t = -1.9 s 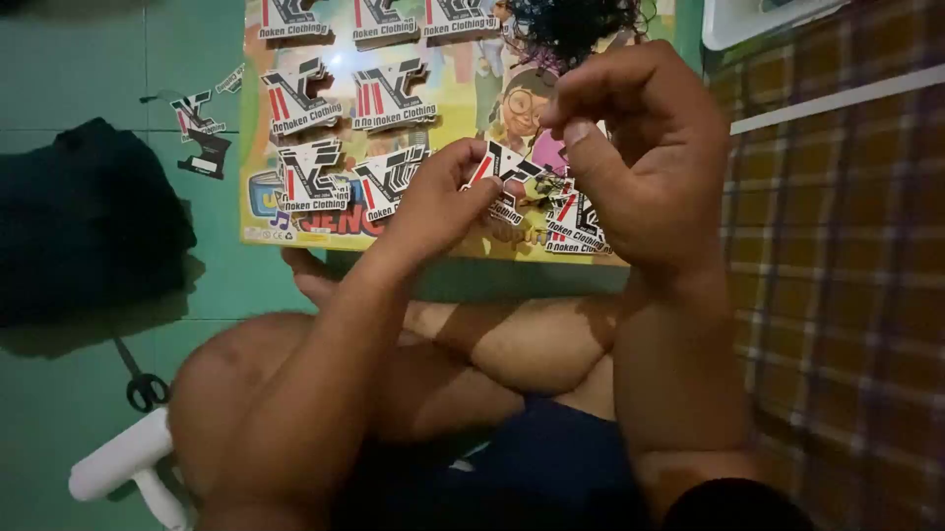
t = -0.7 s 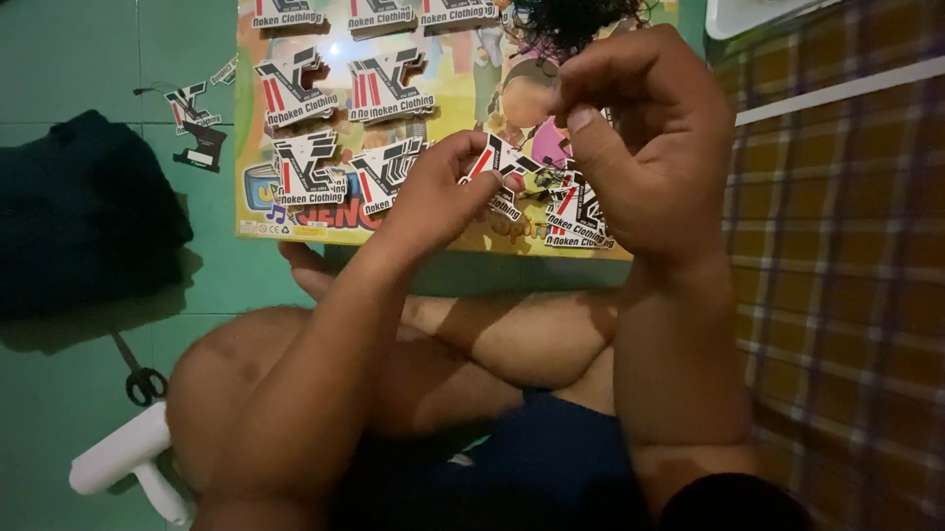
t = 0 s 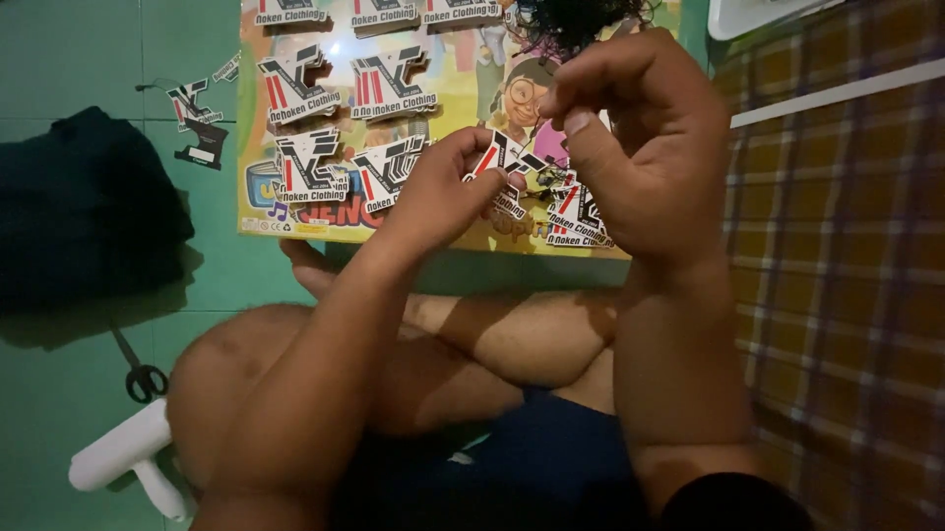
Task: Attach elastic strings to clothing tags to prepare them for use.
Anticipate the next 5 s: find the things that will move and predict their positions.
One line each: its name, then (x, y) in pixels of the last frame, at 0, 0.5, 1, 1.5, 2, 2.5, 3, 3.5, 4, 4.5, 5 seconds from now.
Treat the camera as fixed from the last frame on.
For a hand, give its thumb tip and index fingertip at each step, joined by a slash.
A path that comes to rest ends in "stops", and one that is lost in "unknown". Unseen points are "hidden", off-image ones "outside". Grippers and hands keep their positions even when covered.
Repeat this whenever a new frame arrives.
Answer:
thin black elastic string: (534, 130) (546, 125) (550, 123) (551, 120) (549, 123) (544, 128) (537, 133) (539, 126) (583, 89) (535, 125) (515, 128)
left hand: (518, 177)/(504, 159) (516, 178)/(500, 160) (498, 171)/(497, 143) (498, 171)/(497, 147) (496, 172)/(499, 144) (520, 179)/(508, 155) (519, 176)/(508, 155) (515, 177)/(520, 142) (515, 179)/(526, 142) (514, 176)/(521, 141) (507, 157)/(515, 129)
right hand: (571, 103)/(566, 89) (580, 103)/(573, 79) (587, 100)/(581, 79) (591, 98)/(586, 75) (589, 102)/(584, 83) (582, 106)/(579, 86) (575, 104)/(569, 88) (584, 101)/(576, 82) (621, 71)/(613, 62) (562, 108)/(548, 97) (543, 122)/(522, 111)

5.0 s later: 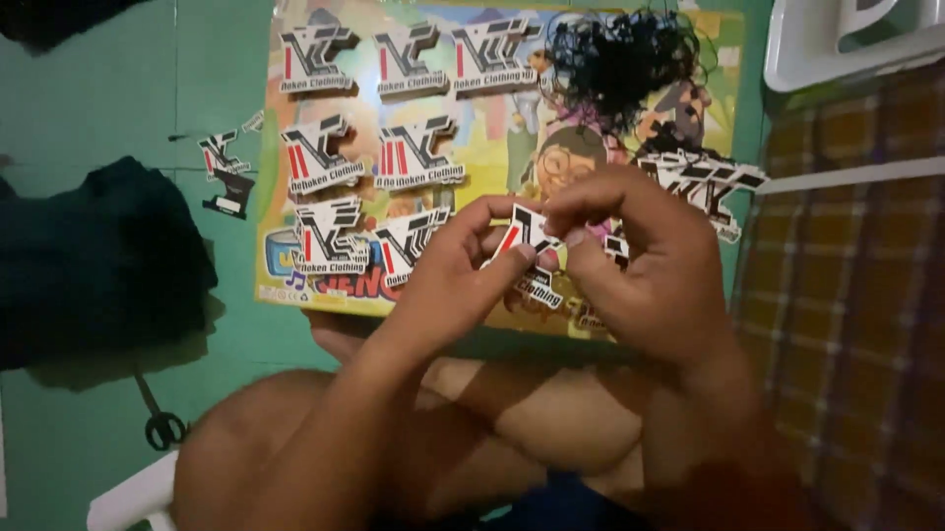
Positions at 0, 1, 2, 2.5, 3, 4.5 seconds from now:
thin black elastic string: (545, 233) (520, 236) (523, 226) (525, 220) (527, 226) (517, 219)
left hand: (535, 247)/(545, 213) (538, 236)/(539, 213) (530, 248)/(535, 198) (527, 249)/(534, 188) (530, 249)/(534, 189) (490, 215)/(501, 198)
right hand: (577, 227)/(554, 216) (544, 237)/(527, 232) (545, 235)/(526, 224) (548, 237)/(527, 223) (553, 237)/(530, 220) (543, 237)/(534, 221)

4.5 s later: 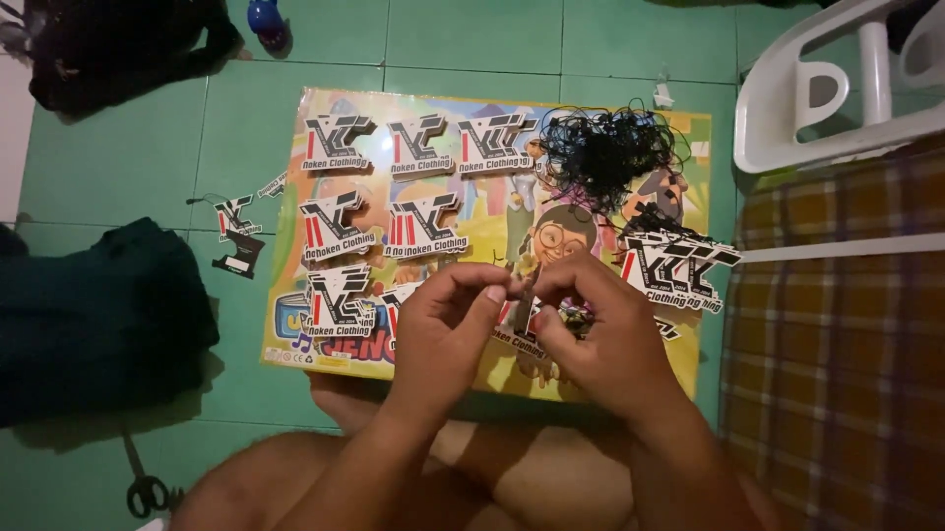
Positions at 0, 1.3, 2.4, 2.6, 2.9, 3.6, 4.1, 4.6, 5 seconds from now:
white Noken Clothing logo tag: (521, 327) (518, 322) (521, 330) (523, 336) (521, 357) stops
thin black elastic string: (520, 292) (512, 294) (517, 292) (521, 296) (511, 314) (521, 304) (519, 299) (514, 306) (514, 313)
left hand: (496, 289)/(505, 273) (468, 275)/(469, 250) (451, 267)/(455, 235) (457, 271)/(466, 249) (467, 284)/(474, 257) (506, 301)/(521, 281) (502, 312)/(508, 271) (503, 312)/(516, 285) (507, 309)/(518, 296)
right hand: (544, 309)/(536, 295) (547, 314)/(528, 301) (576, 278)/(581, 291) (573, 279)/(581, 293) (546, 300)/(565, 306) (534, 290)/(522, 264) (527, 295)/(523, 271) (525, 314)/(513, 270) (524, 319)/(501, 285)

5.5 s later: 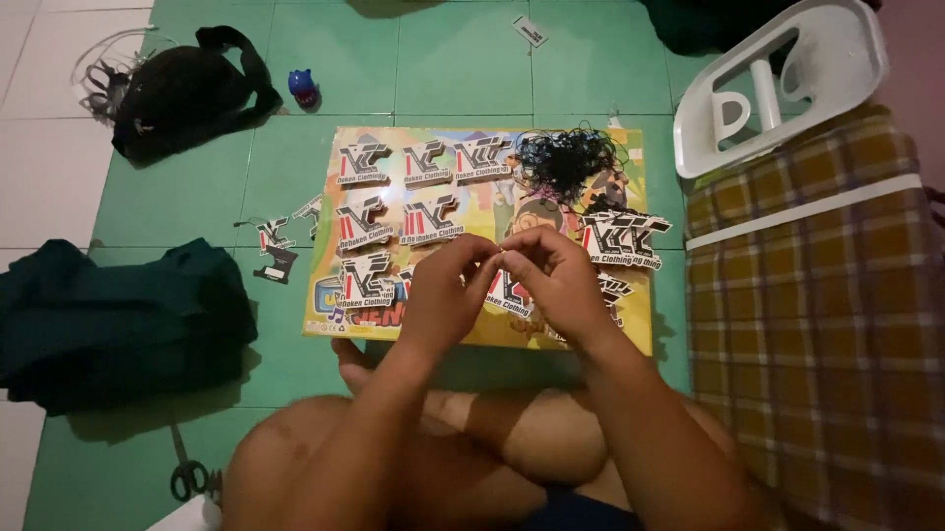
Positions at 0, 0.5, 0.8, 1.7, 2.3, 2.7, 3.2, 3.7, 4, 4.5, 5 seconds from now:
thin black elastic string: (501, 255) (501, 257) (502, 259) (510, 257) (510, 258) stops
left hand: (499, 259)/(499, 257) (497, 264)/(504, 258) (497, 267)/(509, 256) (509, 264)/(510, 261) (506, 263)/(509, 256) (505, 268)/(515, 262) (511, 264)/(513, 260) (509, 265)/(506, 254) (516, 268)/(514, 256) (500, 261)/(500, 250) (510, 271)/(508, 253)
right hand: (508, 256)/(502, 243) (502, 259)/(498, 257) (504, 255)/(495, 251) (518, 248)/(508, 250) (518, 251)/(510, 252) (510, 259)/(510, 256) (521, 255)/(520, 263) (536, 243)/(533, 246) (527, 246)/(526, 249) stops

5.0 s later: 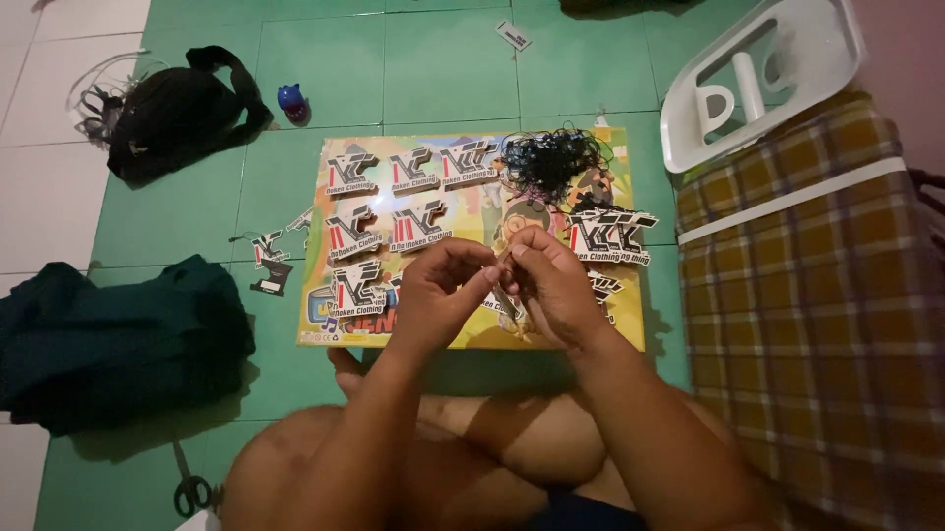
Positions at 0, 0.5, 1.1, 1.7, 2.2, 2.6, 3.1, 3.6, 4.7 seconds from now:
white Noken Clothing logo tag: (509, 302) (509, 298) (504, 293) (505, 296) (501, 294) (504, 291) (504, 291) (505, 299) (577, 297)
thin black elastic string: (503, 263) (501, 264) (497, 264) (499, 260) (490, 261) (478, 254) (495, 270) (500, 280) (557, 282)
left hand: (496, 273)/(493, 255) (494, 271)/(495, 257) (486, 267)/(493, 252) (497, 266)/(502, 252) (458, 247)/(471, 245) (430, 237)/(437, 235) (468, 255)/(477, 248) (503, 289)/(494, 277) (544, 276)/(542, 273)
right hand: (512, 248)/(511, 251) (515, 247)/(514, 253) (516, 252)/(511, 259) (513, 253)/(510, 256) (516, 245)/(513, 250) (531, 236)/(527, 242) (536, 237)/(536, 242) (513, 254)/(516, 258) (575, 297)/(585, 296)

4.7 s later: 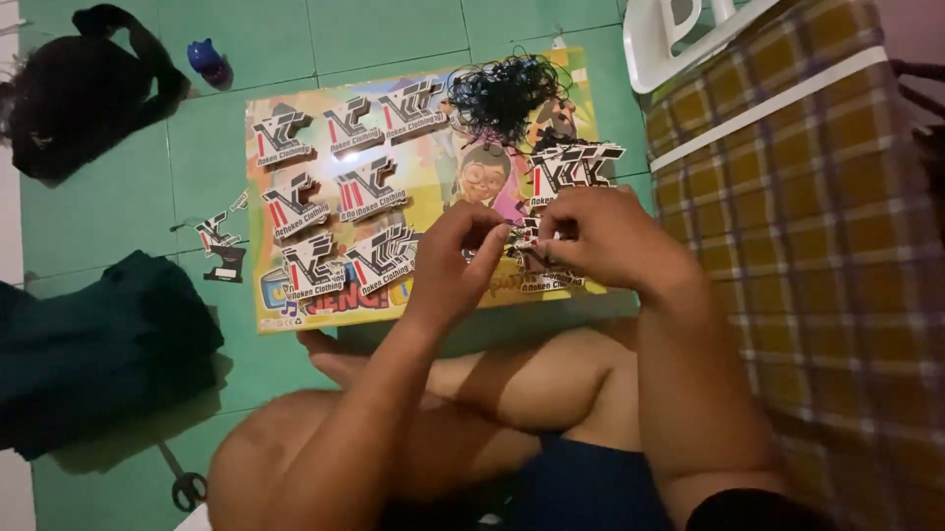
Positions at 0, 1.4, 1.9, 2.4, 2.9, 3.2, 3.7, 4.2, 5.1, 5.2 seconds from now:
white Noken Clothing logo tag: (543, 245) (546, 264) stops
white Noken Clothing logo tag: hidden (448, 233) (396, 220) (384, 217) (379, 219) (359, 210) (421, 240) (372, 261) (368, 246) (369, 244)
thin black elastic string: hidden hidden hidden hidden hidden (441, 214) (460, 241) (472, 350) hidden hidden
left hand: (506, 227)/(503, 224) (446, 244)/(446, 228) (396, 228)/(397, 226) (388, 230)/(389, 218) (384, 233)/(383, 223) (367, 217)/(367, 209) (421, 229)/(418, 240) (382, 256)/(381, 257) (371, 246)/(383, 247) (376, 254)/(382, 250)
right hand: (543, 244)/(553, 242) (513, 177)/(514, 170) (500, 169)/(489, 163) (463, 216)/(463, 222) (465, 239)/(468, 216) (456, 221)/(448, 216) (487, 214)/(468, 228) (485, 336)/(466, 341) (442, 363)/(434, 354) (434, 372)/(437, 367)

